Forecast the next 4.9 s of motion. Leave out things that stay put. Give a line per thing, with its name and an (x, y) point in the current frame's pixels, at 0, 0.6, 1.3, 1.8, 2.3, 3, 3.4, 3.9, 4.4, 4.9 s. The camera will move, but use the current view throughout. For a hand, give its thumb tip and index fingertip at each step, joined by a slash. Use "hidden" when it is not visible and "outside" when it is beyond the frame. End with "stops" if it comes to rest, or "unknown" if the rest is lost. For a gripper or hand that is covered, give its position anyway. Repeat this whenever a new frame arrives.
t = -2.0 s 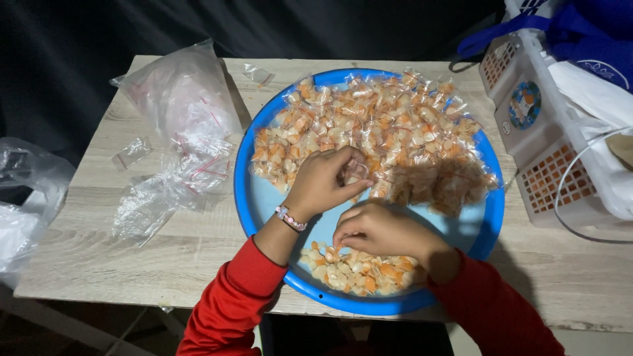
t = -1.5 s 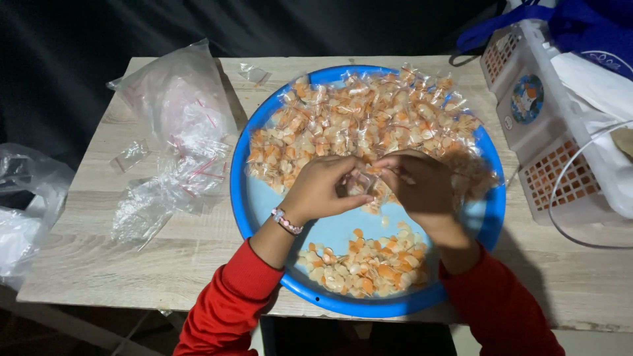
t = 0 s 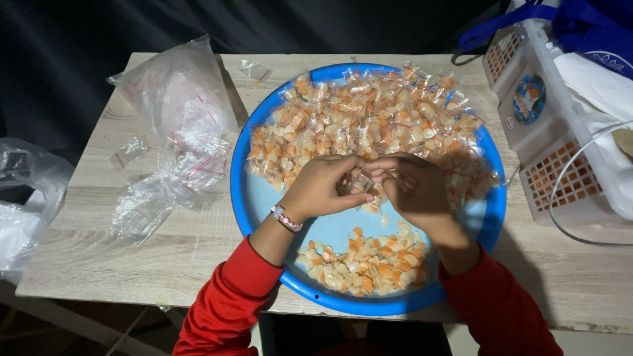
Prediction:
small clear zip bag: (360, 183) (347, 164) (352, 167) (357, 173) (361, 187) (362, 186) (362, 186) (362, 188) (358, 189) (363, 185)
handful of orange and white chips: hidden hidden (372, 241) (406, 192) (403, 185) (403, 187) (404, 189) (397, 193) (390, 201) hidden
left hand: (372, 199)/(366, 170) (361, 173)/(353, 154) (364, 179)/(357, 158) (367, 184)/(360, 162) (375, 204)/(375, 170) stops
right hand: (386, 174)/(369, 167) (378, 210)/(356, 222) (375, 248)/(369, 251) (386, 186)/(382, 183) (382, 180)/(383, 174) (382, 180)/(381, 172) (384, 180)/(378, 172) (379, 182)/(369, 180) (371, 194)/(359, 196) (392, 178)/(380, 177)

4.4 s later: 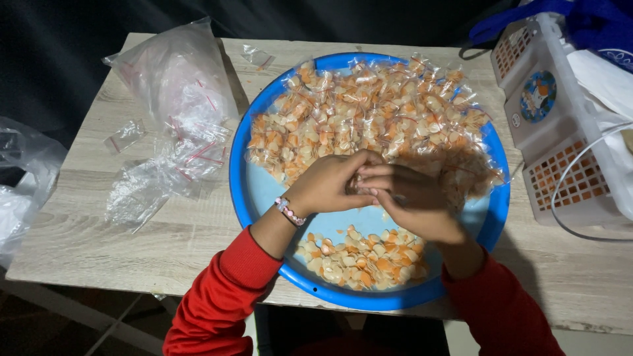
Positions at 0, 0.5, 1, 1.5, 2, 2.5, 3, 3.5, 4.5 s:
small clear zip bag: (360, 183) (366, 179) (355, 162) (356, 163) (355, 161) (353, 161) (354, 161) (353, 164) (358, 184)
handful of orange and white chips: hidden hidden hidden hidden hidden hidden (377, 247) (378, 244) (395, 188)
left hand: (374, 201)/(379, 164) (377, 197)/(377, 162) (367, 176)/(361, 143) (368, 176)/(361, 143) (367, 174)/(361, 143) (365, 174)/(358, 142) (366, 175)/(359, 143) (366, 176)/(361, 144) (372, 204)/(380, 159)
right hand: (373, 188)/(362, 189) (395, 172)/(384, 171) (372, 223)/(362, 205) (372, 220)/(357, 210) (388, 205)/(379, 213) (388, 212)/(396, 220) (377, 268)/(365, 250) (375, 257)/(369, 253) (377, 184)/(373, 179)

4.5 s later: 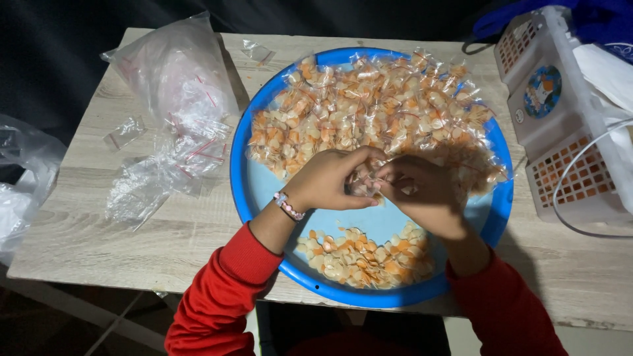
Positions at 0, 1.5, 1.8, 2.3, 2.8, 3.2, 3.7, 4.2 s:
small clear zip bag: (362, 181) (363, 184) (364, 184) (362, 184) (363, 178) (366, 176) (359, 156) (361, 157)
handful of orange and white chips: (399, 185) (394, 185) (384, 182) (379, 193) (374, 184) hidden hidden hidden
left hand: (376, 201)/(384, 156) (374, 205)/(384, 160) (373, 206)/(384, 161) (373, 205)/(385, 161) (375, 195)/(384, 157) (377, 192)/(382, 155) (375, 168)/(364, 134) (373, 169)/(365, 135)
right hand: (381, 181)/(377, 176) (374, 187)/(374, 176) (376, 190)/(372, 173) (381, 186)/(369, 173) (386, 183)/(374, 177) (389, 174)/(378, 174) (373, 246)/(346, 236) (372, 239)/(373, 241)

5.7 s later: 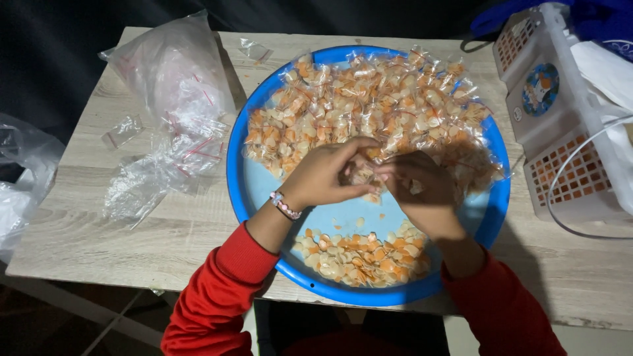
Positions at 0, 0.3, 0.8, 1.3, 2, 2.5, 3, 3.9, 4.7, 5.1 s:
small clear zip bag: (362, 173) (353, 155) (352, 155) (352, 155) (351, 153) (361, 180) (361, 180) (356, 163) stops
handful of orange and white chips: hidden hidden hidden (337, 240) (351, 227) (382, 178) (388, 179) hidden hidden hidden
handful of orange and white chips: hidden hidden hidden hidden hidden hidden hidden hidden (373, 256) (363, 232)
left hand: (374, 189)/(377, 145) (365, 171)/(355, 126) (364, 168)/(354, 124) (365, 166)/(353, 124) (364, 166)/(353, 121) (372, 198)/(382, 142) (371, 197)/(381, 142) (365, 178)/(363, 126) stops
right hand: (384, 172)/(379, 165) (365, 198)/(349, 197) (345, 217)/(323, 199) (346, 240)/(328, 228) (348, 226)/(342, 230) (376, 175)/(378, 162) (374, 176)/(376, 165) (377, 187)/(366, 196) (379, 266)/(358, 260) (361, 239)/(355, 236)

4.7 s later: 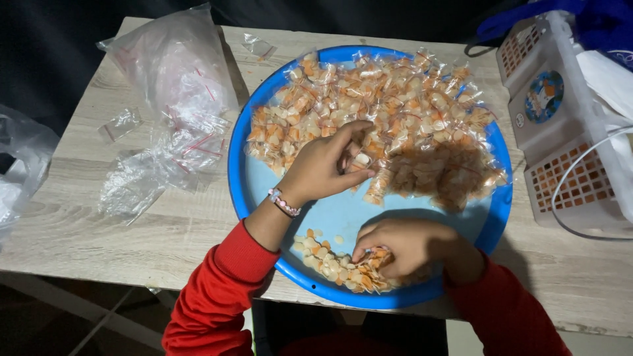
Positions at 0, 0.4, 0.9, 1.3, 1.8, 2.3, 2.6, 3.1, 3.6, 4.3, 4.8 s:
small clear zip bag: (360, 162) (360, 162) (369, 178) (377, 187) (377, 188) (373, 183) stops
handful of orange and white chips: (375, 258) (366, 234) (392, 176) hidden hidden hidden hidden hidden hidden hidden hidden
left hand: (369, 174)/(367, 126) (370, 175)/(366, 127) (381, 196)/(387, 144) (384, 209)/(394, 154) (384, 210)/(396, 152) (382, 203)/(392, 147) stops
right hand: (381, 269)/(360, 262) (364, 241)/(357, 237) (386, 180)/(391, 162) (386, 177)/(389, 164) (387, 178)/(391, 168) (388, 178)/(385, 171) (384, 181)/(385, 172) (385, 179)/(383, 170) (385, 178)/(379, 170) stops

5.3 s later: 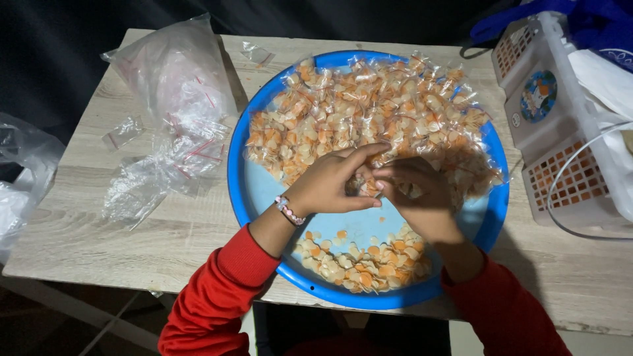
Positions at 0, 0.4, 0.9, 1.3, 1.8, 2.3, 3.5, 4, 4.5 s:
small clear zip bag: (367, 184) (368, 184) (368, 191) (369, 189) (366, 181) (367, 186) (410, 191) (417, 183) (417, 183)
left hand: (381, 204)/(388, 147) (379, 202)/(388, 148) (385, 209)/(395, 160) (384, 211)/(392, 151) (383, 200)/(382, 168) (381, 208)/(360, 186) (373, 184)/(373, 157) (372, 183)/(374, 156) (330, 135)/(321, 113)
right hand: (379, 181)/(376, 170) (371, 183)/(374, 169) (373, 190)/(370, 177) (370, 187)/(370, 174) (380, 177)/(386, 162) (369, 194)/(375, 162) (414, 189)/(414, 172) (377, 232)/(375, 232) (380, 230)/(365, 229)

